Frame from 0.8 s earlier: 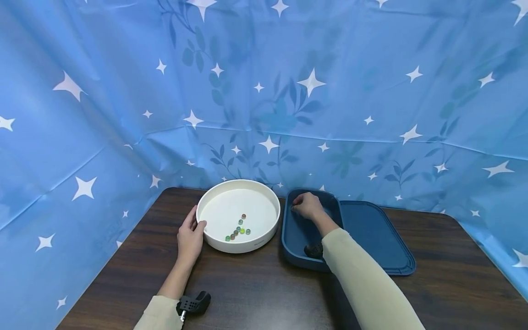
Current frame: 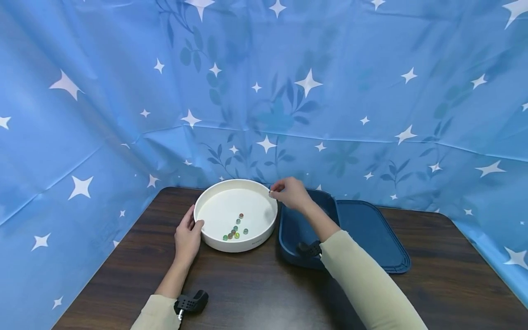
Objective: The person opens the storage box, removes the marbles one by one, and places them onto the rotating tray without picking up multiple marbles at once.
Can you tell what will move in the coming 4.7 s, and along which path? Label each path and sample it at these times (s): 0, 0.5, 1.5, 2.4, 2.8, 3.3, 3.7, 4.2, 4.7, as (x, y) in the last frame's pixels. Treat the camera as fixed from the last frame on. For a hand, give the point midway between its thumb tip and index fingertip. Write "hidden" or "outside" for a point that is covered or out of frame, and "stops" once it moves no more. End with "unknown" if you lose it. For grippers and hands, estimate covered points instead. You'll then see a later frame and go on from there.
pale green glass marble: (271, 192) (245, 215) (242, 227) stops
yellow-green glass marble: hidden (325, 219) (325, 219) hidden hidden (305, 212) (305, 206) (293, 204) (293, 204)
right hand: (274, 194) (249, 214) (262, 208) (315, 214) (308, 213) (310, 211) (310, 209) stops

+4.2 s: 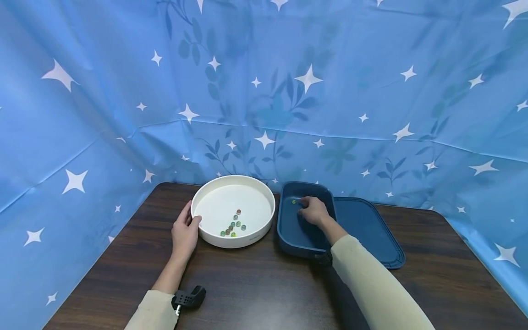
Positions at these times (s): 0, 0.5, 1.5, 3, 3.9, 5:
yellow-green glass marble: (294, 201) (294, 201) (285, 207) (290, 195) (247, 205) (247, 213)
right hand: (304, 206) (306, 202) (290, 210) (294, 196) (251, 207) (248, 216)

